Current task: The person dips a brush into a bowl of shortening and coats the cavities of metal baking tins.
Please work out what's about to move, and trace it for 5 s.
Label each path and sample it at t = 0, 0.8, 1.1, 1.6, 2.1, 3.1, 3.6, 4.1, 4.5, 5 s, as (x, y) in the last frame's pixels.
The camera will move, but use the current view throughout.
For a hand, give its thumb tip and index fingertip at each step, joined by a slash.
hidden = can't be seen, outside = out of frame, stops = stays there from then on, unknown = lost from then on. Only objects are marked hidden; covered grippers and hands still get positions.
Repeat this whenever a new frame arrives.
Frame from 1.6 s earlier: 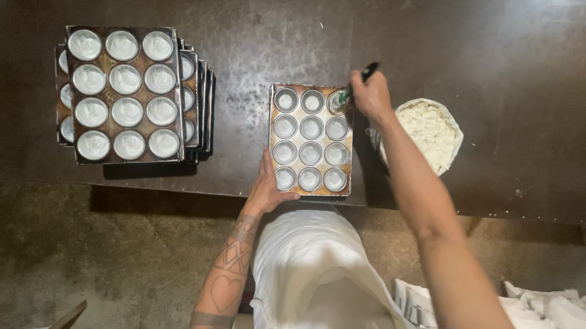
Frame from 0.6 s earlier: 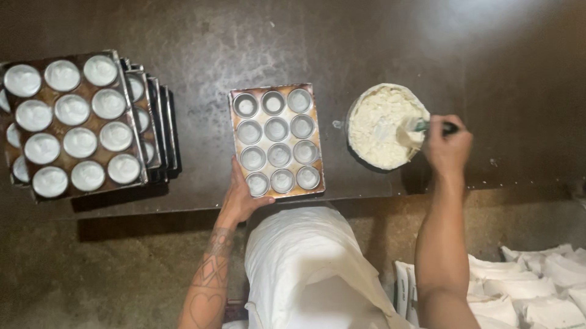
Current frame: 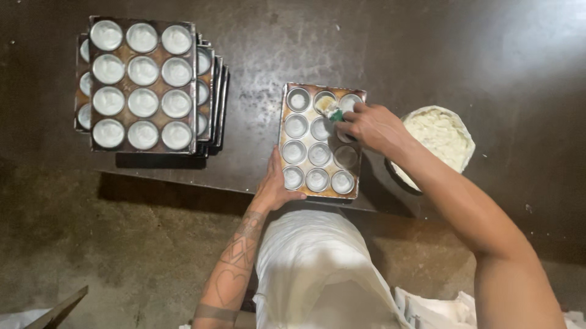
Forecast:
green-handled pastry brush: (338, 116) (374, 113) (480, 150) (449, 146) (312, 112) (366, 169) (371, 164) (445, 150) (420, 155) (420, 165)
twelve-cup metal muffin tin: (320, 142) (320, 142) (320, 142) (320, 142) (320, 142) (327, 137) (326, 134) (197, 66) (119, 67) (113, 60)
left hand: (304, 198)/(272, 146) (306, 199)/(275, 147) (307, 198)/(276, 146) (307, 199)/(275, 148) (307, 200)/(274, 148) (297, 186)/(282, 159) (285, 172)/(284, 160) (227, 151)/(211, 135) (190, 111)/(168, 111) (218, 160)/(197, 150)
right hand: (357, 134)/(336, 122) (396, 124)/(382, 116) (495, 147)/(489, 147) (468, 145)/(462, 146) (327, 128)/(312, 122) (396, 169)/(379, 167) (396, 165)/(380, 164) (485, 167)/(459, 159) (460, 164)/(433, 156) (457, 174)/(436, 166)

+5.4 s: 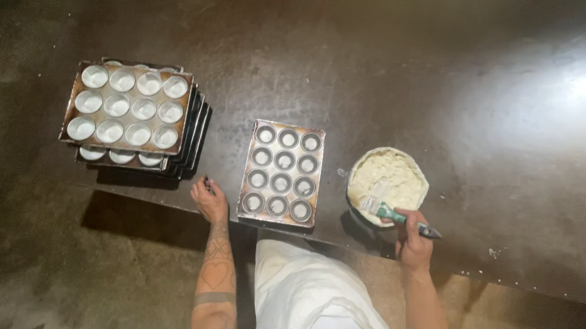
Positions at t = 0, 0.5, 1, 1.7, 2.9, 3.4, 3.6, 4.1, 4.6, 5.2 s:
green-handled pastry brush: (391, 214) (375, 219) (376, 222) (411, 204) (330, 222) (418, 221) (420, 200) (329, 214) (302, 195) (388, 208)
left hand: (212, 182)/(205, 177) (213, 182)/(207, 177) (213, 184)/(208, 179) (225, 186)/(219, 179) (272, 218)/(256, 179) (280, 212)/(259, 174) (279, 214)/(259, 176) (280, 214)/(257, 177) (283, 215)/(262, 179) (284, 216)/(262, 178)
right hand: (413, 216)/(397, 211) (393, 219)/(379, 217) (392, 224)/(379, 221) (417, 208)/(416, 206) (347, 229)/(336, 223) (422, 223)/(424, 222) (420, 201)/(424, 198) (339, 232)/(334, 219) (297, 195)/(302, 197) (390, 216)/(388, 212)

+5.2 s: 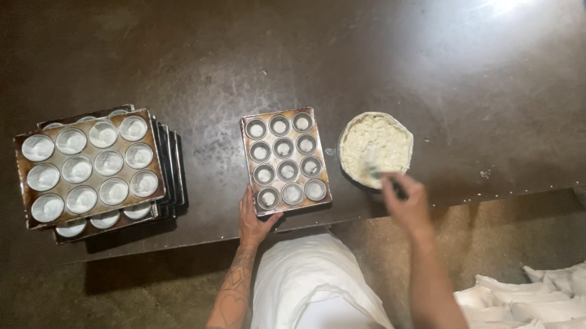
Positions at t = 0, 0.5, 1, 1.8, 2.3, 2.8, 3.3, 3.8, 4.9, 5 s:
green-handled pastry brush: (380, 175) (398, 166) (324, 188) (278, 190) (374, 185) (400, 168) (376, 167) (329, 174) (405, 149) (406, 152)
right hand: (384, 183)/(381, 179) (397, 164)/(399, 164) (336, 203)/(331, 190) (273, 180)/(277, 186) (391, 180)/(382, 182) (403, 159)/(406, 165) (382, 172)/(382, 165) (350, 188)/(329, 180) (401, 145)/(403, 145) (405, 149)/(407, 150)

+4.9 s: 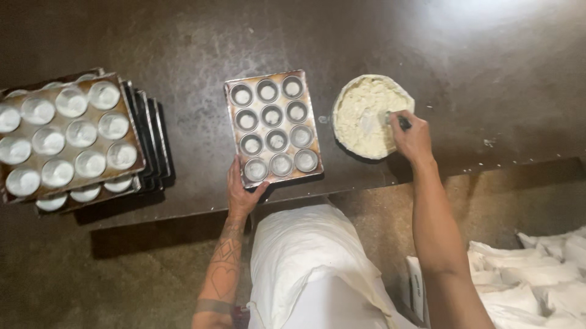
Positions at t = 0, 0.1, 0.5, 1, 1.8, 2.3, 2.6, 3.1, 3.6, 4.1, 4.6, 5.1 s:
green-handled pastry brush: (396, 120) (397, 123) (292, 157) (287, 136) (410, 131) (318, 159) (254, 164) (263, 143) (327, 163) (387, 143) (392, 120) (306, 125)
right hand: (392, 116)/(394, 115) (395, 120)/(397, 121) (319, 169)/(294, 162) (290, 119)/(288, 133) (416, 128)/(413, 128) (336, 168)/(328, 157) (277, 176)/(258, 169) (269, 125)/(265, 137) (347, 168)/(335, 163) (394, 142)/(389, 141) (393, 117)/(395, 118) (325, 139)/(306, 132)

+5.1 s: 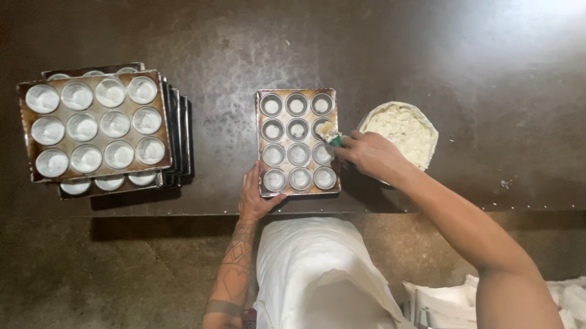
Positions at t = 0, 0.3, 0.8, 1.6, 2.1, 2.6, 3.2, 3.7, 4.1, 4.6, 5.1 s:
green-handled pastry brush: (337, 141) (327, 123) (382, 135) (420, 150) (362, 143) (307, 138) (331, 132) (448, 137) (434, 144) (322, 142) (276, 137)
right hand: (353, 157)/(335, 148) (319, 126)/(321, 122) (407, 141)/(389, 133) (427, 150)/(422, 149) (372, 158)/(371, 145) (322, 155)/(307, 146) (351, 136)/(338, 132) (459, 136)/(455, 137) (442, 144)/(438, 145) (335, 166)/(326, 148) (283, 151)/(279, 146)

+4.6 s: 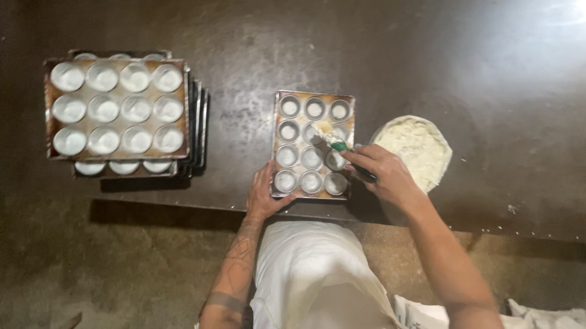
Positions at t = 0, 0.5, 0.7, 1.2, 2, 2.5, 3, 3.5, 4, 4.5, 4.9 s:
green-handled pastry brush: (340, 146) (291, 136) (293, 120) (389, 165) (448, 159) (366, 128) (343, 99) (385, 129) (454, 184) (434, 157) (398, 155)
right hand: (350, 172)/(343, 152) (297, 152)/(294, 146) (295, 107)/(300, 119) (407, 164)/(397, 163) (456, 159)/(452, 159) (389, 152)/(366, 133) (338, 93)/(345, 96) (407, 134)/(393, 128) (472, 186)/(460, 183) (439, 155)/(437, 155) (406, 169)/(407, 158)

